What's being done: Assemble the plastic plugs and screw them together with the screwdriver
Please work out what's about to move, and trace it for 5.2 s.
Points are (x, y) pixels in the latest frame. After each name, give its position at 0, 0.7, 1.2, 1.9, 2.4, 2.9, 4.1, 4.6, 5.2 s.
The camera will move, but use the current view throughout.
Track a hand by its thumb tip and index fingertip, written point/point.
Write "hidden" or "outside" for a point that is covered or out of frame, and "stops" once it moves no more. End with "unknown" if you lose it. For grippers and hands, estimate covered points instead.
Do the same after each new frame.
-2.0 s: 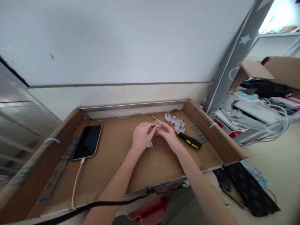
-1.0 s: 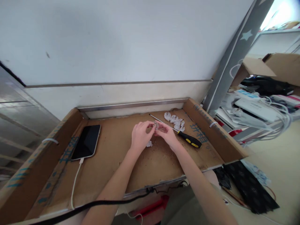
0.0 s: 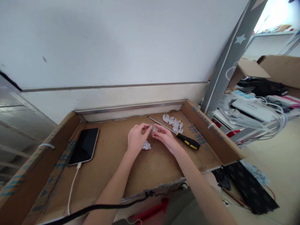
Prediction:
white plastic plug base: (147, 146) (147, 146) (147, 146) (147, 146) (149, 137) (152, 132) (149, 129) stops
left hand: (150, 128)/(150, 128) (151, 129)/(151, 129) (151, 127)/(150, 124) (150, 137)/(150, 131) (149, 141)/(146, 133) (153, 135)/(153, 126) (149, 132)/(149, 124) (147, 130)/(148, 126) (148, 130)/(149, 128)

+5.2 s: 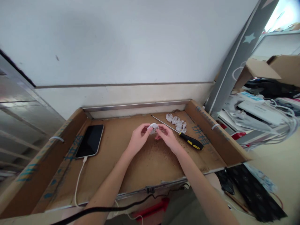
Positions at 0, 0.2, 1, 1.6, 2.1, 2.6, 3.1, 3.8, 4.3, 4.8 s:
clear plastic plug cover: (153, 131) (153, 131) (151, 129) (141, 130) (140, 128) (142, 131) (136, 128) (141, 133) (149, 138) (149, 141)
white plastic plug base: (154, 127) (154, 126) (154, 126) (145, 129) (143, 128) (146, 131) (139, 128) (145, 135) (152, 141) (152, 144)
black and yellow screwdriver: (183, 136) (183, 136) (183, 136) (184, 137) (193, 131) (197, 149) (203, 180) (199, 190) (219, 182) (216, 189)
left hand: (152, 128)/(153, 126) (152, 128)/(153, 126) (151, 130)/(153, 124) (144, 131)/(146, 126) (143, 130)/(144, 125) (147, 131)/(146, 127) (141, 128)/(139, 123) (146, 133)/(145, 129) (153, 140)/(154, 133) (153, 139)/(154, 138)
right hand: (156, 129)/(154, 126) (156, 128)/(155, 125) (155, 129)/(155, 126) (193, 148)/(193, 139) (205, 123)/(211, 121) unknown

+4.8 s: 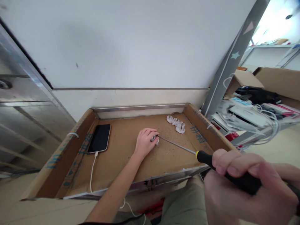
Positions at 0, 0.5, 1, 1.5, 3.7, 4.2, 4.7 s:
black and yellow screwdriver: (207, 159) (205, 157) (205, 157) (202, 154) hidden (201, 154) (195, 135)
left hand: (157, 136)/(158, 135) (156, 136)/(156, 135) (156, 136)/(156, 135) (157, 136)/(157, 135) (158, 137)/(159, 136) (158, 138)/(159, 137) (159, 139)/(155, 130)
right hand: (255, 163)/(255, 182) (250, 161)/(255, 175) (255, 160)/(257, 170) (248, 158)/(252, 170) unknown

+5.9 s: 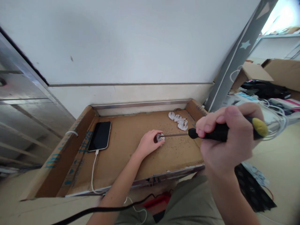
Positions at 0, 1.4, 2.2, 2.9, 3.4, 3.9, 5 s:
black and yellow screwdriver: (196, 133) (173, 106) (171, 102) (175, 98) (172, 99) (170, 104) (172, 101)
right hand: (226, 107)/(228, 125) (164, 98)/(173, 86) (172, 94)/(166, 84) (174, 92)/(177, 79) (169, 91)/(170, 78) (168, 94)/(166, 84) (169, 93)/(168, 78)

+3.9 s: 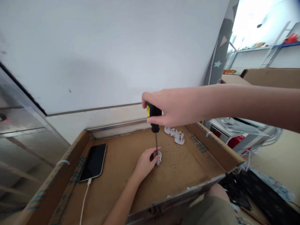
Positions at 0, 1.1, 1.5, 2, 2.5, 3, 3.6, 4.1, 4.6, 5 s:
black and yellow screwdriver: (155, 126) (158, 123) (158, 122) (162, 121) (161, 122) (164, 120) (160, 125) (165, 124) (160, 123) (159, 127)
right hand: (150, 118)/(150, 109) (153, 116)/(153, 102) (154, 118)/(150, 101) (162, 115)/(152, 101) (156, 116)/(158, 101) (160, 112)/(162, 99) (159, 117)/(157, 109) (163, 119)/(162, 104) (158, 118)/(159, 105) (150, 122)/(153, 107)

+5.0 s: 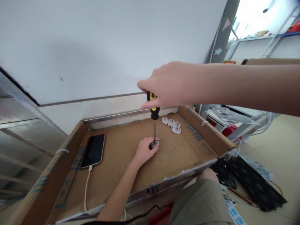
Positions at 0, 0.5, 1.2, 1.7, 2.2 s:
right hand: (146, 108)/(149, 94) (153, 105)/(146, 94) (154, 104)/(155, 88) (153, 102)/(161, 87) (151, 103)/(158, 92)

